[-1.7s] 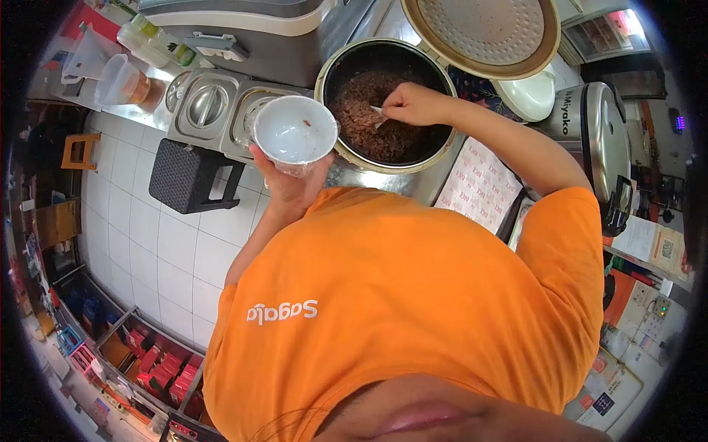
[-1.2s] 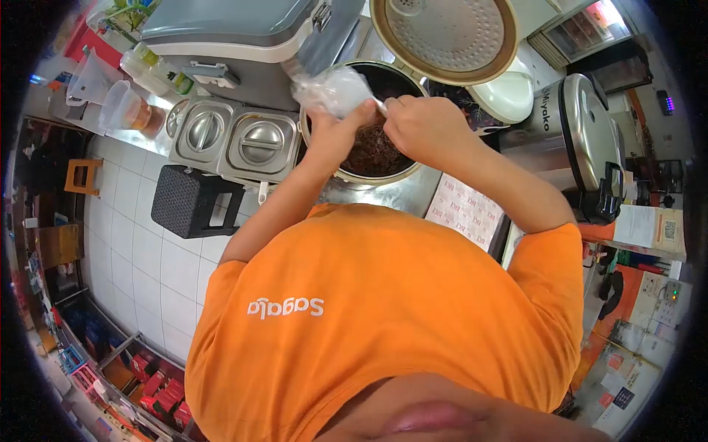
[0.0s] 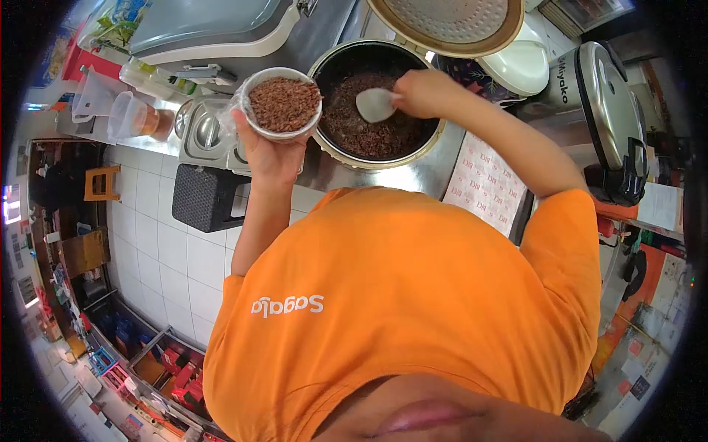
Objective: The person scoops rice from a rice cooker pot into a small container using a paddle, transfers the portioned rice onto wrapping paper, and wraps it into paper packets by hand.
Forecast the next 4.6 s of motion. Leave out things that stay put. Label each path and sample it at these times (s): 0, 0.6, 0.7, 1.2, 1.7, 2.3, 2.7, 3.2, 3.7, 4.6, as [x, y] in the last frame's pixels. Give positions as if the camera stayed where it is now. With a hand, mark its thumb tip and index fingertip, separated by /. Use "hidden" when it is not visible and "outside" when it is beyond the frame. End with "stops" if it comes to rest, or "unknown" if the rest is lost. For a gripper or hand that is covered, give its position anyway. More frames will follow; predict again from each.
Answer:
small white bowl: [281, 105] [291, 111] [304, 108] [327, 93] [328, 104] [416, 150] [480, 180] [436, 121] [436, 117] [435, 110]
white rice paddle: [383, 103] [386, 102] [382, 69] [363, 79] [350, 107] [373, 93] stops
portion of brown rice: [283, 104] [292, 108] [308, 105] [319, 99] [339, 105] [459, 168] [485, 184] [502, 195] stops
left hand: [226, 113]/[271, 81] [233, 124]/[279, 91] [252, 115]/[292, 87] [280, 106]/[312, 74] [321, 113]/[313, 85] [439, 161]/[445, 136] [500, 206]/[511, 188] [474, 140]/[478, 117] [469, 209]/[473, 197] [475, 194]/[476, 187]
right hand: [397, 104]/[407, 98] [411, 103]/[414, 104] [411, 81]/[412, 83] [395, 97]/[399, 115] [377, 124]/[385, 135] [510, 145]/[511, 137] [508, 212]/[505, 210] [495, 230]/[499, 223] [503, 216]/[499, 214] [509, 189]/[514, 177]

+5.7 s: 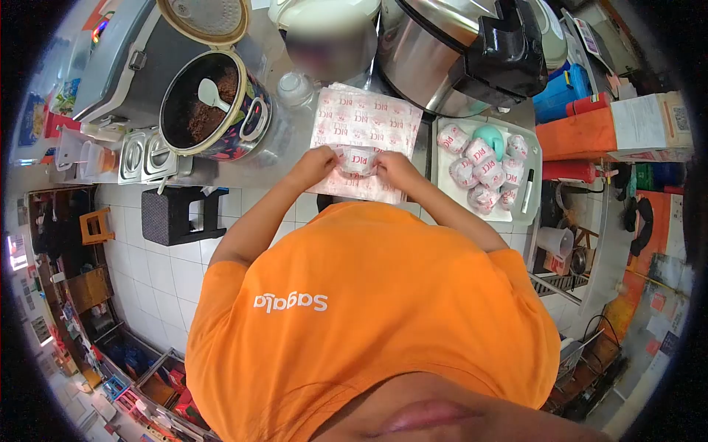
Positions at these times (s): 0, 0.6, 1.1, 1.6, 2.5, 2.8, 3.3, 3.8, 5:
small white bowl: [294, 88] [294, 88] [294, 88] [294, 88] [309, 111] [216, 172] [146, 182] [184, 160] [181, 91]
white rice paddle: [212, 96] [212, 96] [212, 96] [212, 96] [212, 96] [212, 96] [209, 97] [213, 85] [168, 102]
pink-printed wrapping paper: [356, 160] [357, 162] [381, 139] [422, 175] [510, 131] hidden hidden hidden hidden
left hand: [336, 166]/[336, 157] [340, 162]/[338, 152] [372, 163]/[372, 145] [435, 185]/[476, 150] [276, 103]/[296, 98] [167, 149]/[196, 142] [116, 193]/[124, 170] [147, 171]/[169, 153] [161, 93]/[171, 86]
right hand: [377, 173]/[377, 165] [375, 164]/[380, 167] [378, 144]/[392, 139] [428, 188]/[422, 168] [515, 112]/[519, 113] [405, 69]/[415, 79] [213, 101]/[217, 100] [212, 83]/[217, 78] [169, 99]/[178, 95]

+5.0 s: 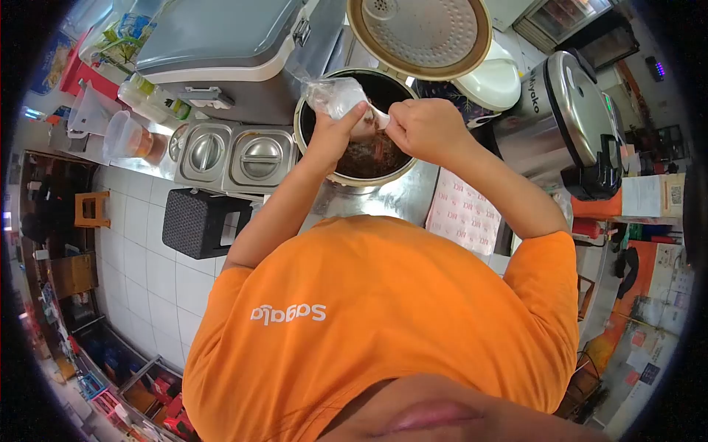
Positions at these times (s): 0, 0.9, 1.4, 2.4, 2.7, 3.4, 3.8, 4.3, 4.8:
small white bowl: [345, 102] [281, 123] [263, 137] [316, 139] [316, 131] [308, 120] [304, 123] [314, 127] [283, 140]
white rice paddle: [372, 119] [340, 140] [351, 139] [342, 126] [339, 117] [364, 132] stops
portion of brown rice: hidden [283, 122] [270, 138] [315, 135] [329, 135] [314, 111] [310, 113] [324, 118] [284, 131]
left hand: [360, 102]/[350, 93] [244, 115]/[276, 102] [233, 137]/[259, 120] [306, 132]/[320, 118] [316, 129]/[302, 108] [238, 163]/[296, 101] [239, 171]/[290, 103] [262, 176]/[322, 129] [213, 192]/[267, 117]
right hand: [394, 122]/[404, 123] [357, 136]/[365, 132] [374, 129]/[380, 133] [359, 137]/[376, 136] [366, 126]/[371, 141] [374, 148]/[369, 131] [355, 166]/[353, 151] [308, 183]/[297, 171] [443, 121]/[375, 110]

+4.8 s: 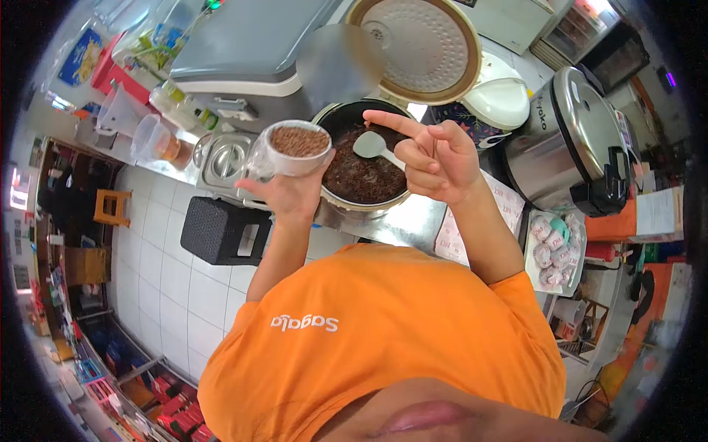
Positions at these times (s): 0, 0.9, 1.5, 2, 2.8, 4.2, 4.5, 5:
small white bowl: [298, 148] [486, 218] [475, 197] [442, 161] stops
pink-printed wrapping paper: [478, 221] [478, 221] [478, 221] [480, 221] [471, 226] [473, 235] [472, 237] [466, 232]
portion of brown rice: [299, 140] [498, 224] [492, 225] [492, 225] hidden hidden hidden hidden
left hand: [231, 187]/[285, 128] [500, 218]/[490, 201] [485, 201]/[479, 184] [474, 239]/[475, 218] [468, 217]/[459, 216] [483, 257]/[491, 245] [476, 244]/[479, 241] [464, 241]/[464, 234]
right hand: [432, 127]/[372, 119] [607, 271]/[582, 253] [500, 257]/[501, 249] [492, 251]/[493, 249] [501, 225]/[499, 231] [497, 246]/[494, 243] [497, 253]/[493, 251] [491, 247]/[491, 240]

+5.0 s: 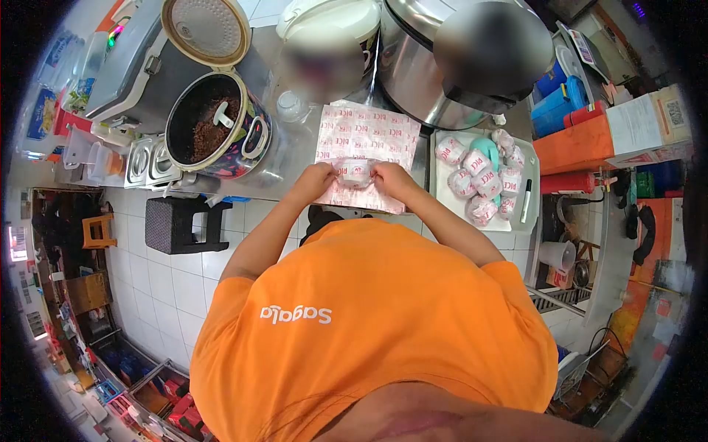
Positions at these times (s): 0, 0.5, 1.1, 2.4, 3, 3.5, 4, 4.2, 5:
small white bowl: [291, 106] [291, 106] [291, 106] [312, 118] [132, 168] [162, 164] stops
white rice paddle: [222, 115] [222, 115] [222, 115] [222, 115] [200, 94] [205, 105] [202, 115] [207, 114] [190, 130]
pink-printed wrapping paper: [354, 172] [354, 171] [368, 162] hidden hidden hidden hidden hidden hidden
left hand: [335, 180]/[334, 172] [339, 176]/[335, 170] [364, 178]/[360, 160] [286, 103]/[299, 105] [111, 175]/[121, 156] [137, 173]/[149, 154] stops
right hand: [376, 182]/[376, 174] [371, 176]/[373, 174] [372, 153]/[377, 161] [386, 107]/[392, 112] [207, 95]/[210, 93] [212, 108]/[216, 107] [206, 120]/[208, 118] [209, 112]/[213, 109] [196, 124]/[200, 122]

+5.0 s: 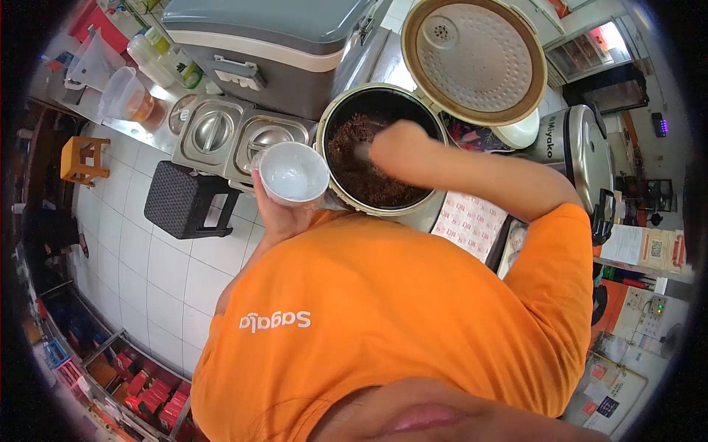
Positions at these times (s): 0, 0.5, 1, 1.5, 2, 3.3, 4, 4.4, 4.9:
white rice paddle: [367, 151] [363, 125] [346, 130] [357, 164] [379, 162] [370, 165] [399, 120] [393, 148] [386, 164]
right hand: [394, 157]/[396, 155] [383, 145]/[384, 139] [372, 148]/[374, 145] [375, 155]/[376, 151] [388, 156]/[388, 153] [397, 171]/[397, 168] [412, 121]/[413, 119] [408, 140]/[408, 142] [385, 160]/[389, 162]

